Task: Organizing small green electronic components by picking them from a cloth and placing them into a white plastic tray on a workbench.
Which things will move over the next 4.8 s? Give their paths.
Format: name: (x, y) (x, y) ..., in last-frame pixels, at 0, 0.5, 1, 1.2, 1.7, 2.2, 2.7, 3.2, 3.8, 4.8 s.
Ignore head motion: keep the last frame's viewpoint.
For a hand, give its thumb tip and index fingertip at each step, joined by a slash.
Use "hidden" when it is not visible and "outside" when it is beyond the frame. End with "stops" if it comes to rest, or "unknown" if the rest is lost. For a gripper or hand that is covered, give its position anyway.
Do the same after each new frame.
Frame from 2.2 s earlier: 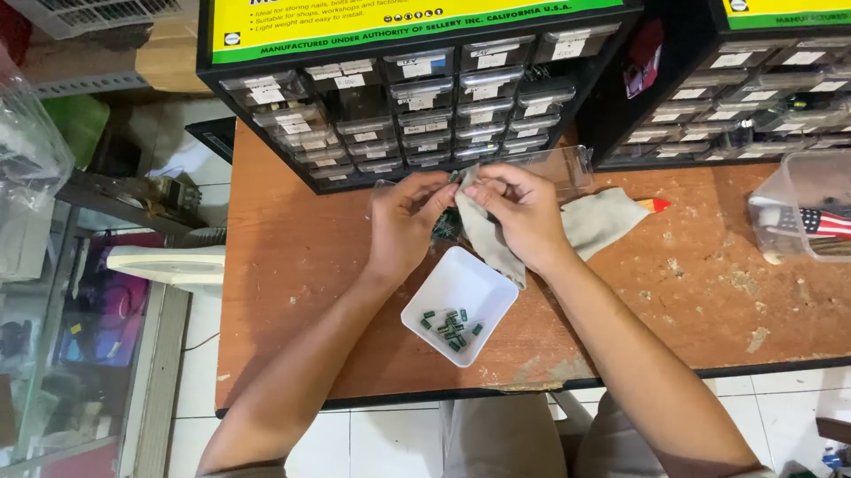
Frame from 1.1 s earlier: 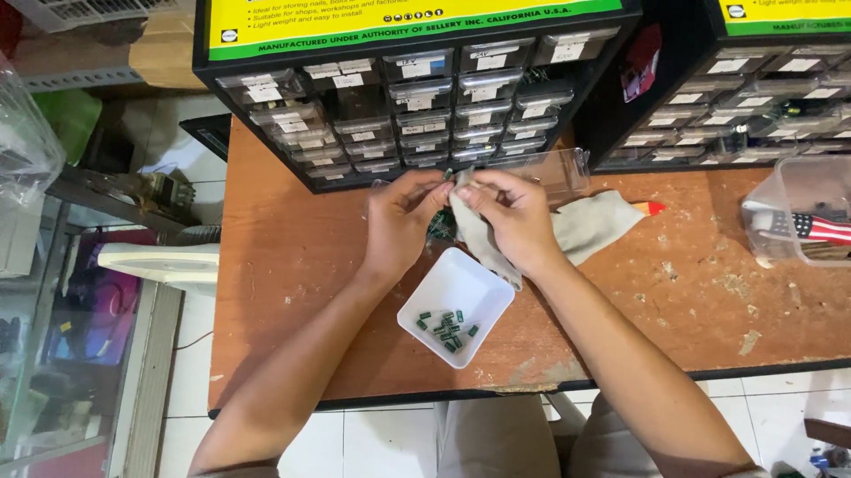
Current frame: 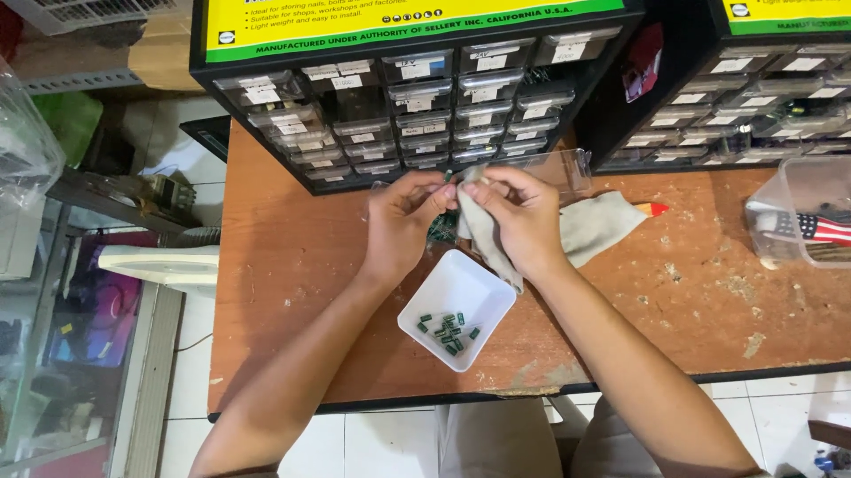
small green capacitor: (448, 175) (448, 174) (447, 174) (445, 173) (446, 173) (445, 174) (448, 174) (443, 169) (418, 190) (446, 189)
left hand: (453, 189)/(450, 176) (451, 186)/(451, 173) (453, 187)/(452, 173) (451, 187)/(450, 173) (452, 188)/(451, 176) (452, 187)/(452, 176) (455, 190)/(454, 177) (440, 180)/(449, 177) (415, 190)/(406, 211) (464, 191)/(462, 185)
right hand: (465, 184)/(475, 174) (479, 176)/(484, 170) (460, 188)/(466, 178) (466, 182)/(472, 174) (474, 182)/(477, 179) (473, 180)/(477, 177) (460, 196)/(463, 186) (462, 194)/(464, 195) (478, 180)/(480, 184) (466, 190)/(467, 182)

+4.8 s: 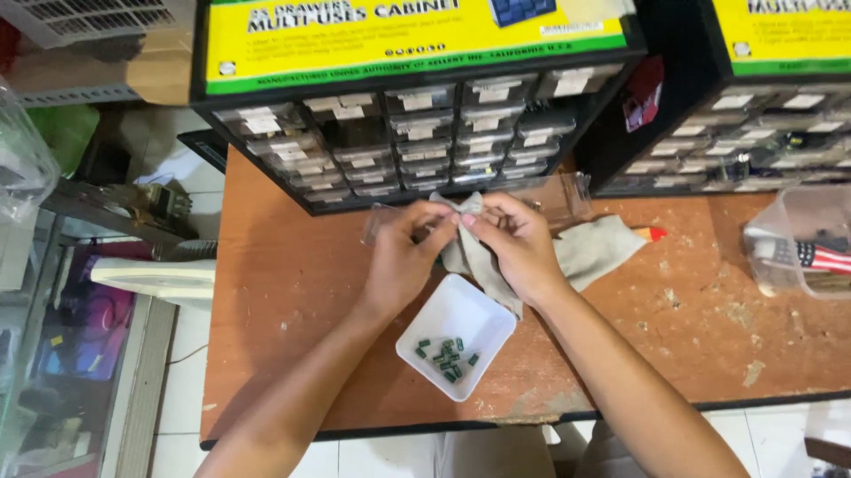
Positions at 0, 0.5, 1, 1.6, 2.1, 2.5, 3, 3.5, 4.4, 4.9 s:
grey cloth: (479, 256) (485, 244) (477, 263) (489, 250) (484, 263) (498, 242) (505, 239) (499, 251) (490, 252) (484, 257)
left hand: (461, 216)/(459, 210) (458, 216)/(455, 212) (460, 220)/(458, 209) (439, 204)/(441, 195) (463, 226)/(465, 227) (415, 214)/(415, 208) (413, 229)/(411, 228) (415, 213)/(439, 224) (451, 209)/(463, 198) (453, 219)/(456, 217)
right hand: (463, 216)/(465, 208) (487, 205)/(489, 196) (453, 235)/(465, 241) (480, 215)/(484, 223) (463, 231)/(465, 219) (500, 189)/(502, 188) (511, 182)/(512, 188) (484, 197)/(489, 197) (474, 210)/(476, 197) (467, 217)/(470, 210)

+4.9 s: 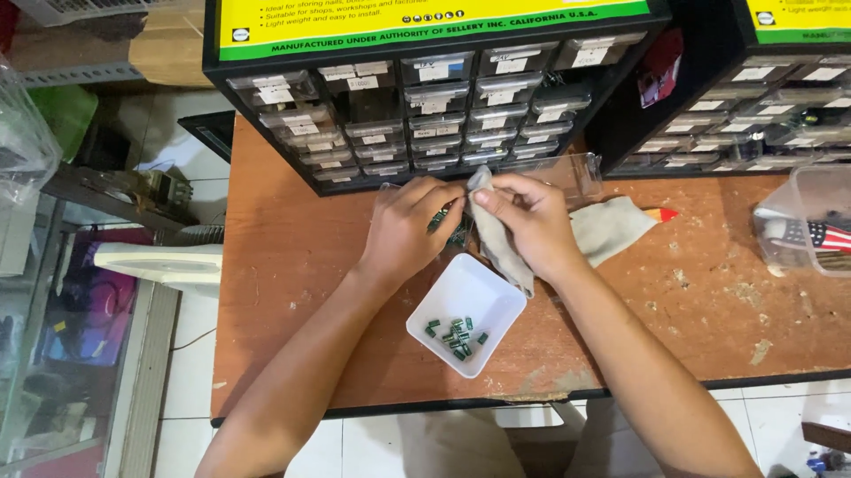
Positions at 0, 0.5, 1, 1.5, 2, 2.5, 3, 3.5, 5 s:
grey cloth: (493, 235) (488, 235) (482, 237) (477, 234) (476, 234) (473, 232) (477, 230) (476, 232) (470, 234)
left hand: (462, 196)/(466, 194) (462, 193)/(466, 191) (451, 204)/(451, 201) (446, 206)/(444, 205) (446, 203)/(449, 204) (443, 204)/(445, 206) (443, 206)/(440, 206) stops
right hand: (476, 195)/(479, 188) (473, 197)/(480, 197) (465, 203)/(469, 197) (465, 209)/(472, 204) (463, 209)/(462, 206) (464, 209)/(461, 203) (470, 209)/(478, 204) (460, 215)/(462, 201) (458, 217)/(455, 205)

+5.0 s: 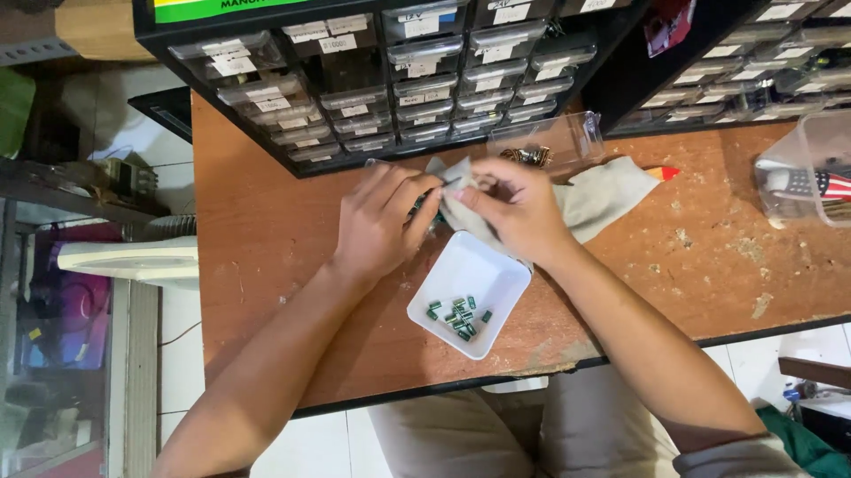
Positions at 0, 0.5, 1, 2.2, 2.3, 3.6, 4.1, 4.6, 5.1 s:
grey cloth: (468, 210) (467, 205) (465, 206) (463, 212) (462, 212) (548, 163) (533, 190) (512, 192) (508, 193)
left hand: (439, 187)/(434, 187) (439, 186)/(433, 185) (436, 187)/(437, 186) (439, 187)/(439, 184) (440, 187)/(439, 184) (419, 177)/(413, 170) (480, 333)/(475, 298) (495, 360)/(488, 297) (482, 321)/(491, 312)
right hand: (454, 193)/(450, 180) (457, 188)/(455, 173) (458, 189)/(458, 173) (446, 195)/(457, 193) (454, 187)/(455, 192) (589, 95)/(594, 81) (553, 136)/(551, 124) (522, 160)/(521, 161) (515, 163)/(512, 167)

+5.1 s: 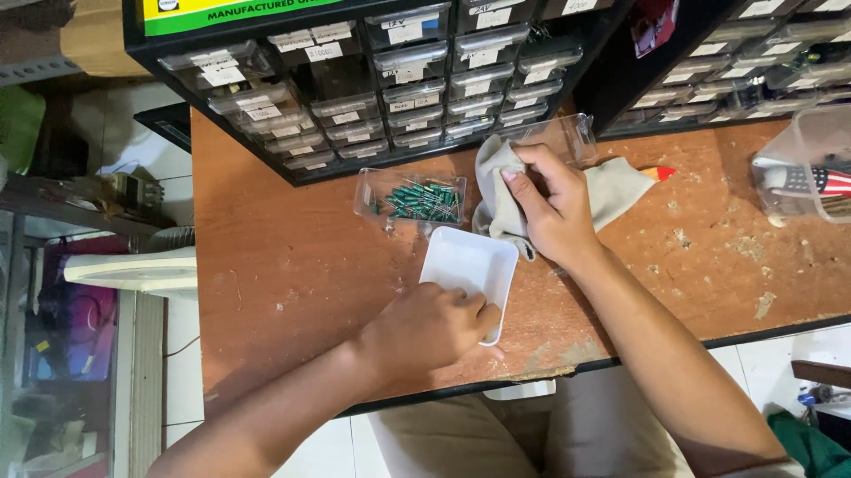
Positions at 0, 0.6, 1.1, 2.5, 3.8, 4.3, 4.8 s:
grey cloth: (500, 197) (500, 194) (509, 196) (472, 204) (466, 211) (466, 206) (464, 215)
left hand: (478, 327)/(486, 317) (487, 322)/(484, 312) (444, 214)/(444, 244) (371, 166)/(406, 177) (390, 193)/(399, 190) (421, 193)/(421, 185) (430, 196)/(430, 193)
right hand: (506, 167)/(503, 171) (503, 167)/(501, 173) (515, 161)/(512, 159) (465, 186)/(453, 159) (471, 201)/(458, 184) (470, 175)/(467, 154) (477, 177)/(464, 165)

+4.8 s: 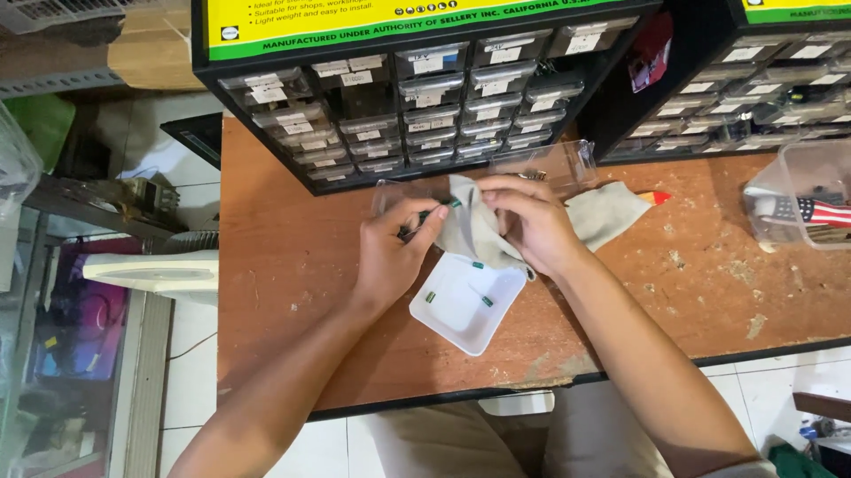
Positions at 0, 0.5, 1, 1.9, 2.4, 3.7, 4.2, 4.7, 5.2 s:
right hand: (485, 194)/(474, 183) (472, 189)/(470, 170) (456, 215)/(451, 204) (463, 206)/(459, 195) (461, 203)/(457, 200) (462, 205)/(463, 201) (458, 207)/(463, 215) (461, 208)/(471, 212) (460, 206)/(470, 210)

